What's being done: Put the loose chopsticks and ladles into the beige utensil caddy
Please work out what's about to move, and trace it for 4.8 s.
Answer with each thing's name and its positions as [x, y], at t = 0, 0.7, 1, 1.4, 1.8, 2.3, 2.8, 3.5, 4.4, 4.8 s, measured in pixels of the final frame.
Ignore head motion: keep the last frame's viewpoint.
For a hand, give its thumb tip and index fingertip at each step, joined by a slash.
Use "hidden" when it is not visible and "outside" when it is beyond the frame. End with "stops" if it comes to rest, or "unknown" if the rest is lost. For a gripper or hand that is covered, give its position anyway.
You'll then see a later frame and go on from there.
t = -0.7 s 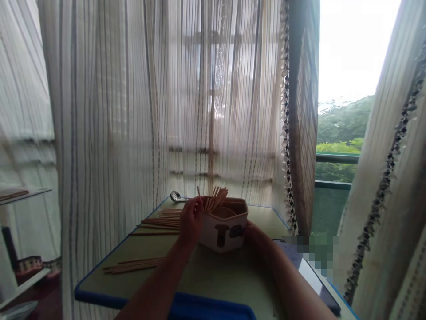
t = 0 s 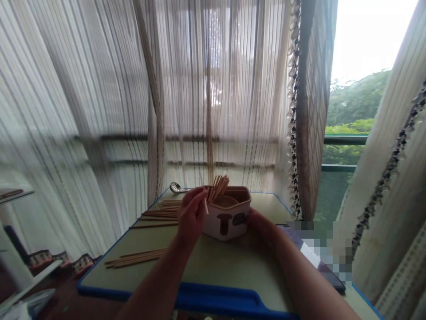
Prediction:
wooden chopstick: [205, 203] [181, 188] [176, 181] [172, 182] [186, 193] [191, 190] [193, 192] [178, 191] [180, 200] [197, 195]
left hand: [203, 200]/[209, 193] [188, 193]/[179, 183] [183, 189]/[173, 181] [184, 191]/[182, 186] [192, 196]/[193, 195] [193, 200]/[198, 195] [202, 199]/[198, 195] [196, 201]/[193, 198] [187, 197]/[192, 200] [203, 195]/[206, 190]

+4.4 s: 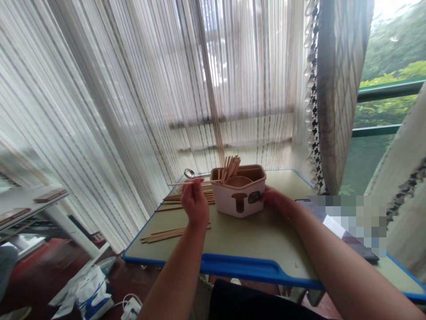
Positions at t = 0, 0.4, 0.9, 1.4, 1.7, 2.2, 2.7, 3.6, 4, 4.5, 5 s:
wooden chopstick: [193, 183] [209, 177] [212, 168] [218, 170] [226, 168] [223, 169] [224, 171] [223, 169] hidden hidden hidden
left hand: [198, 180]/[205, 183] [215, 177]/[217, 172] [217, 175]/[220, 173] [220, 181]/[217, 168] [225, 181]/[226, 174] [224, 179]/[222, 178] [225, 180]/[221, 170] [226, 181]/[222, 170] [218, 181]/[214, 170] [203, 218]/[206, 214] [208, 216]/[207, 213]

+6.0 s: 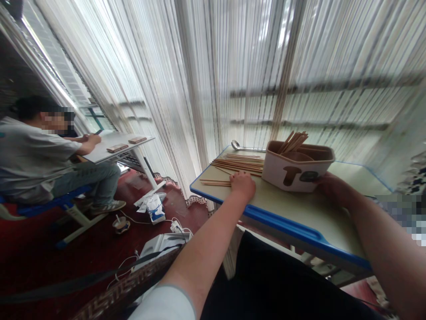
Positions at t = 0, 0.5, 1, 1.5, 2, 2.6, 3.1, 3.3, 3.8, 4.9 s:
wooden chopstick: hidden [225, 177] [226, 178] [226, 178] [231, 175] [231, 179] [231, 179] [233, 178] [239, 170] [264, 137]
left hand: [251, 180]/[249, 178] [248, 179]/[245, 177] [253, 181]/[246, 177] [245, 178]/[242, 176] [244, 180]/[246, 180] [242, 177]/[244, 178] [245, 177]/[246, 177] [246, 173]/[247, 174] [252, 167]/[253, 167] [262, 138]/[263, 139]

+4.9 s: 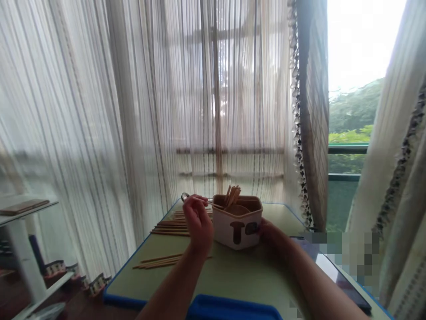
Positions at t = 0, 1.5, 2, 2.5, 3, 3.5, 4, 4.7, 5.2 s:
wooden chopstick: [202, 200] [223, 197] [227, 198] [230, 199] hidden hidden hidden hidden hidden
left hand: [200, 202]/[201, 202] [228, 208]/[223, 196] [225, 203]/[225, 196] [233, 212]/[232, 202] [227, 216]/[221, 201] [197, 248]/[196, 244] [192, 252]/[195, 253] [196, 248]/[201, 246] [199, 245]/[205, 240]

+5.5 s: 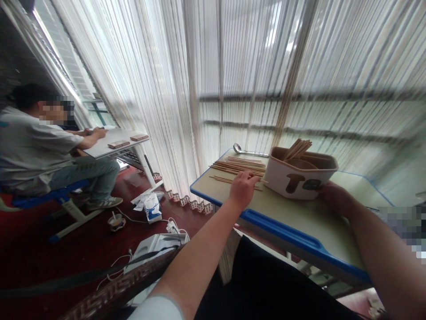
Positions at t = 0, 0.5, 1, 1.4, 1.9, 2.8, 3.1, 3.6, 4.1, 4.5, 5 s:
wooden chopstick: [238, 179] [250, 152] [271, 144] [271, 149] [282, 148] hidden hidden hidden hidden hidden hidden
left hand: [255, 181]/[260, 178] [246, 153]/[250, 154] [275, 142]/[276, 141] [278, 148]/[279, 148] [277, 144]/[277, 139] [277, 150]/[279, 147] [264, 157]/[263, 150] [259, 183]/[259, 178] stops

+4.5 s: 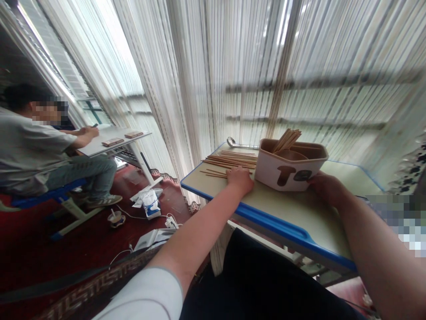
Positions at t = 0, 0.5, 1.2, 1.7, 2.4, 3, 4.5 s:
wooden chopstick: [228, 173] [228, 171] [233, 169] [241, 156] [267, 132] [278, 138] hidden
left hand: [250, 179]/[246, 174] [251, 178]/[249, 175] [251, 176]/[254, 175] [243, 160]/[245, 155] [266, 135]/[264, 124] [274, 148]/[280, 143] [243, 174]/[248, 175]

